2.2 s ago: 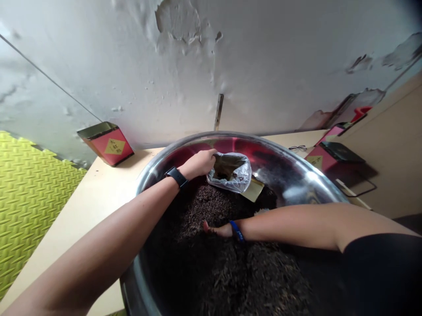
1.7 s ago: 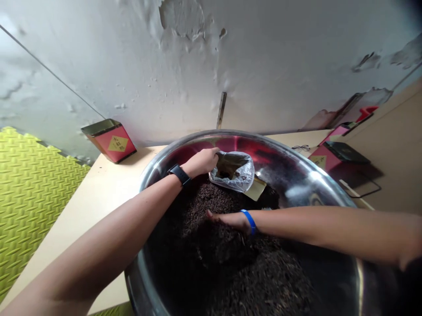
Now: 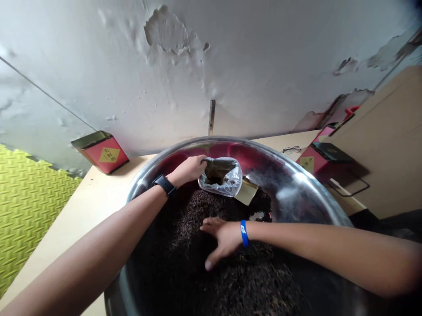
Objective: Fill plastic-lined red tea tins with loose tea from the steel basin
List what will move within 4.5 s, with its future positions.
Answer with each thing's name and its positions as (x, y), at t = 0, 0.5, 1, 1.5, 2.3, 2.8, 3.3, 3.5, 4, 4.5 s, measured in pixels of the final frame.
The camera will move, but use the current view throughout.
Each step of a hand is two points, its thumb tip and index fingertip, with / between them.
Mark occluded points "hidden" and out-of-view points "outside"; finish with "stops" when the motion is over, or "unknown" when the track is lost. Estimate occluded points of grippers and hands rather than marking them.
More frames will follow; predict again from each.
right hand: (213, 268)/(201, 226) (218, 259)/(208, 245) (223, 226)/(236, 224) (203, 218)/(200, 245) (200, 260)/(203, 265) (206, 213)/(207, 218) (209, 279)/(201, 250) (207, 257)/(202, 243) (212, 183)/(207, 177) outside/(189, 268)

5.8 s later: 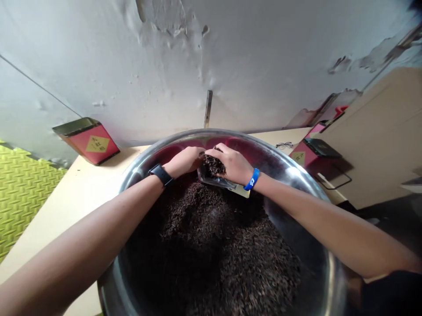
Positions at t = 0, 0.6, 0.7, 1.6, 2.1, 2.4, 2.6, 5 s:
plastic-lined red tea tin: (216, 176) (215, 169) (215, 170) (221, 168) (223, 168) (222, 169) stops
right hand: (214, 172)/(205, 154) (219, 171)/(208, 161) (221, 168)/(210, 159) (196, 216)/(195, 191) (193, 278)/(179, 235) (204, 286)/(196, 286) (202, 216)/(197, 215) unknown

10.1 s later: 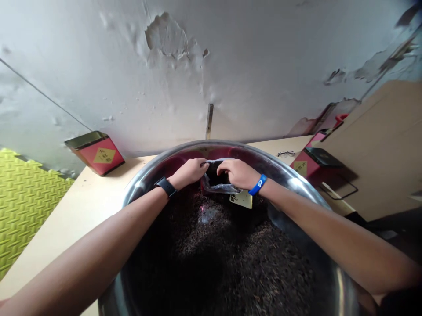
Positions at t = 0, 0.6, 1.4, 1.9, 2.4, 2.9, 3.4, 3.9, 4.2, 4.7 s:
plastic-lined red tea tin: (220, 178) (220, 177) (222, 178) (227, 178) (226, 176) (220, 178) (226, 181) (227, 173) (226, 172) (224, 181)
right hand: (227, 178)/(214, 179) (229, 181)/(221, 182) (223, 180)/(213, 180) (203, 215)/(194, 220) (197, 289)/(206, 266) (207, 182)/(209, 178) unknown

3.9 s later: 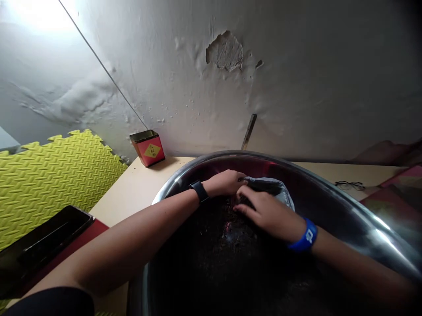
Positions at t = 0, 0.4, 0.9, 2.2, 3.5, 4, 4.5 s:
plastic-lined red tea tin: (270, 192) (268, 191) (265, 200) (266, 198) (266, 207) stops
right hand: (238, 205)/(237, 199) (244, 208)/(241, 206) outside/(205, 311) unknown

